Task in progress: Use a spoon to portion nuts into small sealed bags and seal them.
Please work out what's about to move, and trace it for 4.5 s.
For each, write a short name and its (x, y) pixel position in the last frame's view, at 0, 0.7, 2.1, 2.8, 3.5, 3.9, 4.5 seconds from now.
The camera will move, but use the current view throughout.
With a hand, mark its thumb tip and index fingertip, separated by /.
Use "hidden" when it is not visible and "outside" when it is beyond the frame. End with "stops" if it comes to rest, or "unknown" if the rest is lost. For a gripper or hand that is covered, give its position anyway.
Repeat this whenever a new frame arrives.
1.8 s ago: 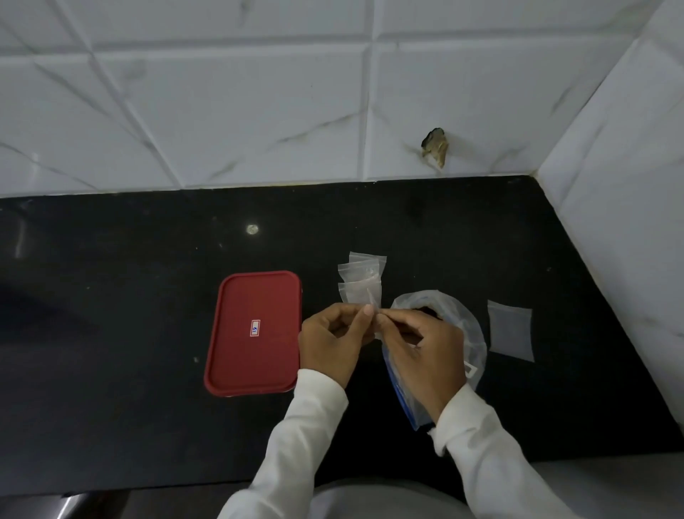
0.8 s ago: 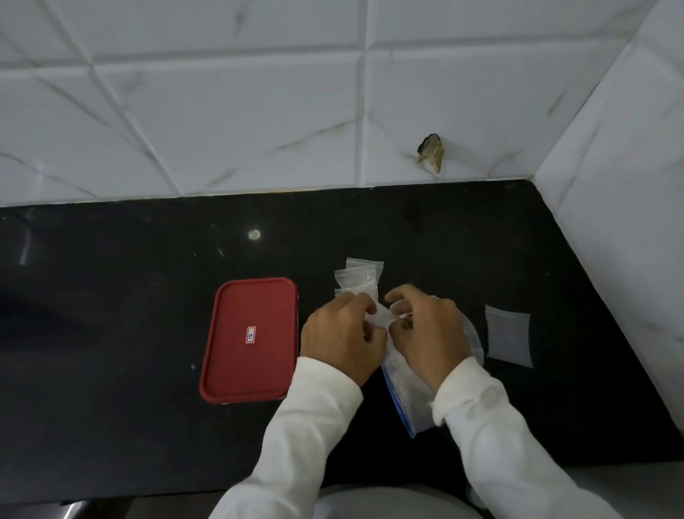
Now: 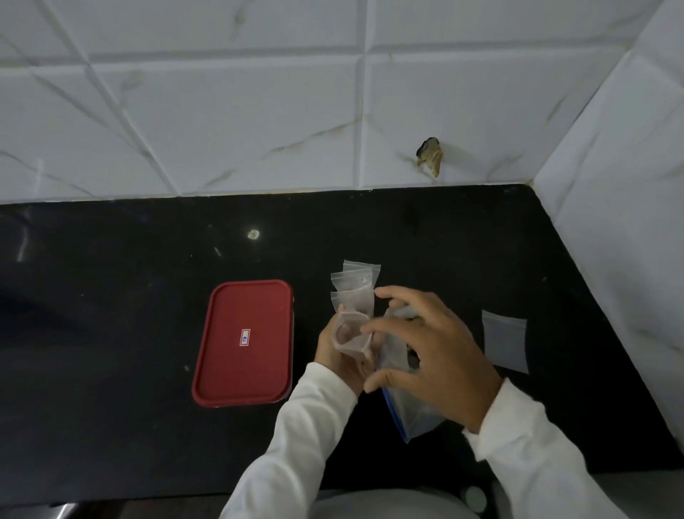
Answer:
small clear zip bag: (353, 335) (364, 334) (366, 345) (364, 347) (367, 344) (371, 343) (375, 341)
white plastic measuring spoon: hidden hidden (417, 347) (419, 350) (402, 337) (389, 345) (386, 334)
left hand: (362, 305)/(374, 312) (365, 315)/(379, 321) (369, 330)/(387, 336) (364, 332)/(382, 336) (356, 325)/(365, 331) (355, 324)/(362, 326) (365, 326)/(376, 331)
right hand: (363, 382)/(363, 329) (370, 346)/(368, 331) (423, 355)/(414, 345) (431, 354)/(420, 347) (424, 339)/(410, 327) (402, 350)/(397, 339) (419, 352)/(401, 336)

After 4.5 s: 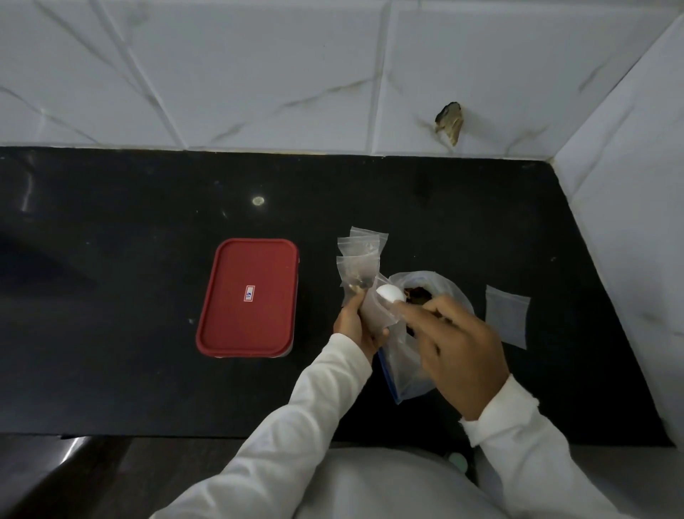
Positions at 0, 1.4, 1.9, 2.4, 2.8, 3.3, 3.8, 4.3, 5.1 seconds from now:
small clear zip bag: (377, 308) (374, 324) (375, 318) (380, 316) (378, 318) (380, 315) (382, 313) (365, 308) (369, 310)
white plastic measuring spoon: (392, 295) (422, 337) (448, 316) (428, 300) (409, 309) (398, 300) (401, 297) (440, 312) (409, 329)
left hand: (368, 292)/(378, 298) (366, 309)/(379, 315) (363, 298)/(377, 308) (365, 295)/(378, 304) (364, 295)/(377, 305) (363, 295)/(375, 302) (367, 296)/(380, 303) (353, 298)/(364, 302) (356, 295)/(371, 302)
right hand: (422, 318)/(406, 301) (436, 332)/(428, 331) (469, 321)/(456, 315) (452, 304)/(439, 296) (433, 303)/(420, 299) (415, 330)/(411, 309) (421, 318)/(418, 311) (452, 319)/(443, 312) (417, 329)/(410, 325)

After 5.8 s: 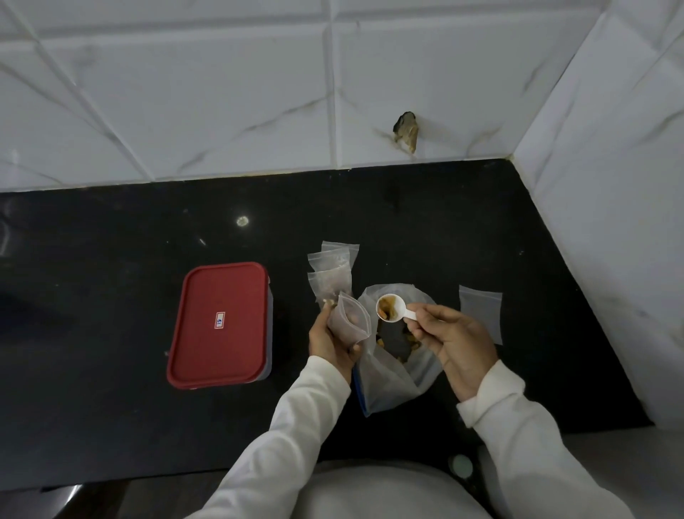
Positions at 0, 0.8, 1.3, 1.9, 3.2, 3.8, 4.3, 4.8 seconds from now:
small clear zip bag: (349, 321) (349, 322) (353, 320) (348, 318) (358, 304) (361, 312) stops
white plastic measuring spoon: (394, 309) (359, 307) (372, 303) (402, 334) (395, 331) hidden hidden hidden
left hand: (333, 304)/(352, 308) (337, 305)/(355, 310) (338, 303)/(352, 305) (333, 303)/(348, 306) (350, 283)/(354, 281) (358, 288)/(358, 288) (356, 288)/(357, 289) (345, 287)/(351, 293)
right hand: (417, 315)/(410, 307) (384, 334)/(378, 330) (395, 318)/(388, 302) (416, 338)/(412, 333) (373, 282)/(372, 274) (368, 283)/(363, 284) (370, 284)/(368, 284) (369, 290)/(369, 291)

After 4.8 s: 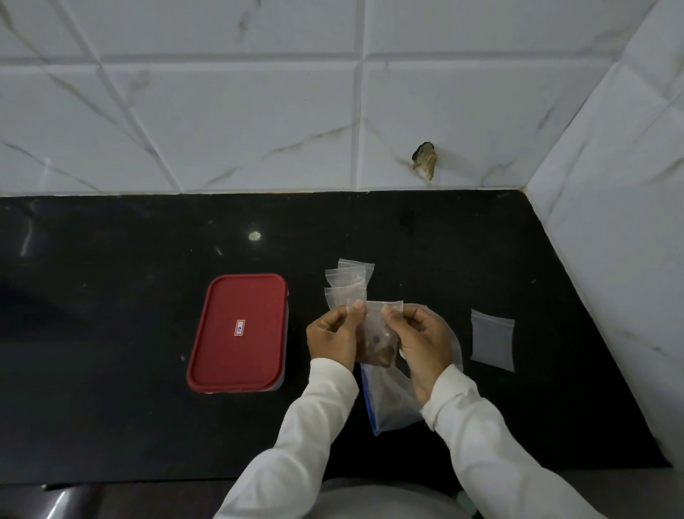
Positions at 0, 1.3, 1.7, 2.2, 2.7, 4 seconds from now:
small clear zip bag: (377, 333) (345, 314) (345, 319) (345, 326) stops
small clear zip bag: (493, 340) (493, 340) (493, 340) (493, 340) (493, 340) (506, 310)
left hand: (362, 303)/(368, 309) (325, 303)/(326, 300) (327, 310)/(329, 308) (334, 318)/(319, 301) (462, 341)/(467, 327) (494, 298)/(491, 303)
right hand: (386, 307)/(385, 309) (359, 302)/(358, 302) (358, 304)/(363, 309) (381, 301)/(386, 293) (498, 349)/(501, 342) (508, 329)/(515, 320)

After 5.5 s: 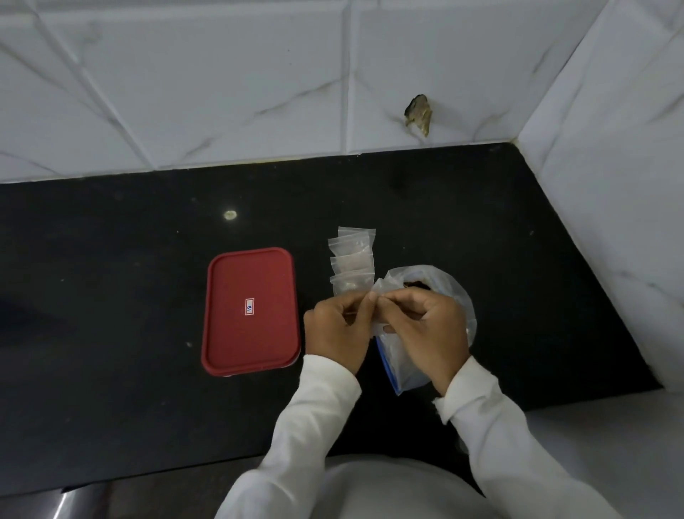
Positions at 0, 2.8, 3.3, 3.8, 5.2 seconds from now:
small clear zip bag: (382, 305) hidden (370, 329) (365, 328) (372, 305)
white plastic measuring spoon: hidden (412, 306) (413, 318) (413, 330) (381, 292)
right hand: (381, 299)/(378, 297) (422, 314)/(416, 305) (414, 335)/(407, 339) (427, 327)/(417, 329) (409, 317)/(396, 294)

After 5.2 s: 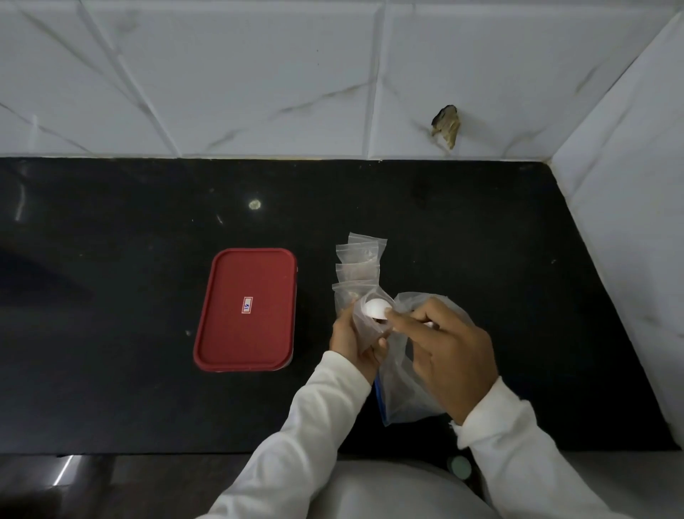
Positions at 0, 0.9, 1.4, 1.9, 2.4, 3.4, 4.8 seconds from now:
small clear zip bag: (371, 319) (367, 357) (370, 355) (368, 344) (372, 324) (374, 329) (364, 332)
white plastic measuring spoon: (378, 309) (428, 365) (414, 365) (427, 340) (402, 313) (435, 300) (409, 343)
left hand: (364, 305)/(385, 312) (354, 343)/(375, 349) (357, 343)/(377, 349) (357, 330)/(376, 334) (355, 308)/(371, 314) (361, 320)/(384, 325) (352, 321)/(369, 329)
right hand: (404, 338)/(393, 313) (437, 363)/(440, 377) (418, 362)/(412, 361) (445, 345)/(438, 338) (427, 319)/(419, 306) (458, 318)/(452, 302) (421, 347)/(416, 341)

